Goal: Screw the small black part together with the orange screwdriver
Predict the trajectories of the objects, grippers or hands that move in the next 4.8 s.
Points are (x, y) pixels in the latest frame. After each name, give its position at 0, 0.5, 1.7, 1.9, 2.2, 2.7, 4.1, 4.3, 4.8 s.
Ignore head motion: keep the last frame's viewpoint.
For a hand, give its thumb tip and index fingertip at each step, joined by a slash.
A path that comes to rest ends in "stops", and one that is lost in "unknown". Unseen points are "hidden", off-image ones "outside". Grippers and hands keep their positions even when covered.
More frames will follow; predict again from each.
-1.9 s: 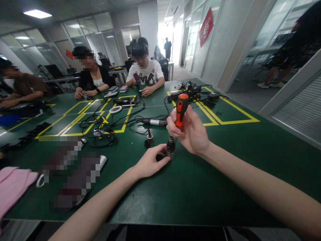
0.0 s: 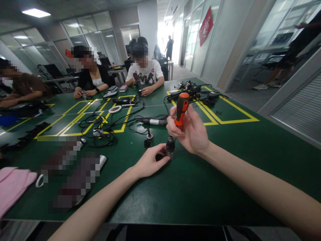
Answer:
right hand: (188, 102)/(172, 117) (190, 101)/(175, 123) (188, 103)/(176, 125) (191, 99)/(178, 128) (191, 101)/(173, 118) (192, 101)/(178, 126) (186, 104)/(175, 125) (191, 100)/(177, 127) (189, 100)/(175, 123)

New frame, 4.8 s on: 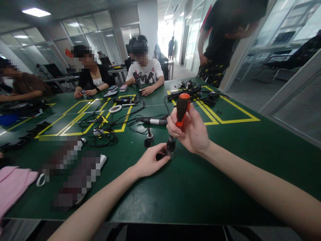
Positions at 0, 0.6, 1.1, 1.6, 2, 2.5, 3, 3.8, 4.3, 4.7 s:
orange and black screwdriver: (181, 116) (178, 119) (177, 117) (181, 117) (184, 119) (189, 120) (179, 121) (180, 119) (182, 119) (183, 119)
right hand: (190, 99)/(176, 123) (185, 107)/(173, 125) (165, 126)/(173, 110) (182, 112)/(169, 92) (180, 111)/(178, 100) (179, 109)/(191, 101) (175, 116)/(172, 101) (183, 110)/(175, 99) (180, 115)/(177, 96) (172, 117)/(173, 103)

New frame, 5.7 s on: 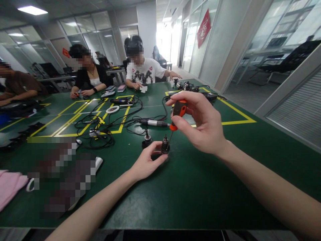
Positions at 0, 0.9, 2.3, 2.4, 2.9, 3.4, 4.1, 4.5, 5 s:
orange and black screwdriver: (176, 122) (179, 113) (172, 125) (169, 129) (172, 127) (173, 123) (172, 121) (174, 120) (175, 122)
small black conical part with metal tip: (166, 146) (159, 145) (163, 149) (164, 152) (167, 149) (168, 147) stops
left hand: (168, 156)/(168, 147) (159, 155)/(158, 155) (171, 156)/(171, 150) (171, 157)/(172, 150) (172, 161)/(172, 145) (170, 158)/(172, 142) (169, 158)/(172, 147) stops
right hand: (172, 118)/(168, 102) (181, 104)/(180, 100) (169, 122)/(158, 112) (168, 122)/(155, 108) (166, 125)/(163, 106) (170, 121)/(163, 101) (168, 122)/(163, 101) (171, 120)/(165, 100) (173, 121)/(166, 101)

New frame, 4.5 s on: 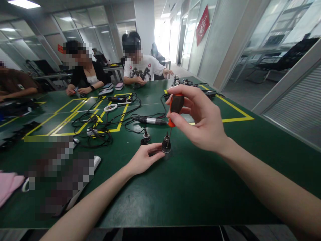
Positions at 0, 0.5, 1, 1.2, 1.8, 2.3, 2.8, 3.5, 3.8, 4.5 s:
orange and black screwdriver: (174, 117) (174, 118) (176, 121) (175, 119) (178, 121) (181, 120) (175, 121) (181, 121) (179, 121) (174, 120)
left hand: (167, 154)/(169, 146) (167, 154)/(169, 146) (169, 159)/(167, 149) (167, 155)/(170, 145) (168, 155)/(170, 144) (168, 155)/(171, 143) (167, 154)/(170, 143) (165, 151)/(167, 140) stops
right hand: (170, 117)/(164, 96) (172, 118)/(165, 97) (168, 117)/(166, 101) (179, 113)/(164, 96) (174, 116)/(170, 102) (173, 113)/(174, 103) (182, 109)/(165, 100) (171, 113)/(173, 99) (171, 113)/(172, 101) (178, 114)/(159, 97)

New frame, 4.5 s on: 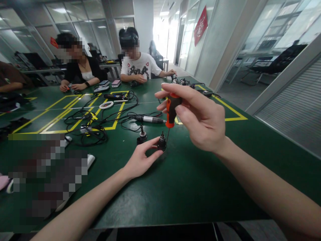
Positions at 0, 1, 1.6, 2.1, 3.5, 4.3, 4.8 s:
orange and black screwdriver: (171, 118) (171, 117) (171, 115) (171, 115) (178, 110) (177, 121) (166, 119)
left hand: (162, 151)/(165, 139) (162, 152)/(163, 138) (163, 153)/(163, 142) (163, 152)/(166, 144) (160, 148)/(158, 151) (162, 152)/(162, 145) (163, 152)/(163, 145)
right hand: (175, 111)/(155, 93) (164, 113)/(160, 97) (167, 112)/(159, 89) (170, 109)/(160, 91) (173, 100)/(175, 93) (164, 110)/(163, 106) (159, 114)/(146, 98)

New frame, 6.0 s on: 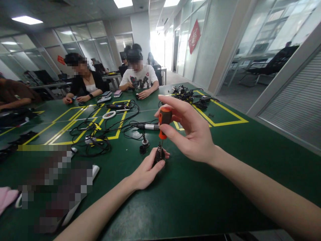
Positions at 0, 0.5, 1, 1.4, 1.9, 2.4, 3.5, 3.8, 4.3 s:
right hand: (161, 128)/(154, 103) (158, 128)/(154, 111) (160, 130)/(157, 109) (163, 126)/(155, 100) (160, 128)/(156, 101) (159, 132)/(156, 110) (163, 126)/(155, 101) (164, 127)/(157, 107) (162, 129)/(159, 98)

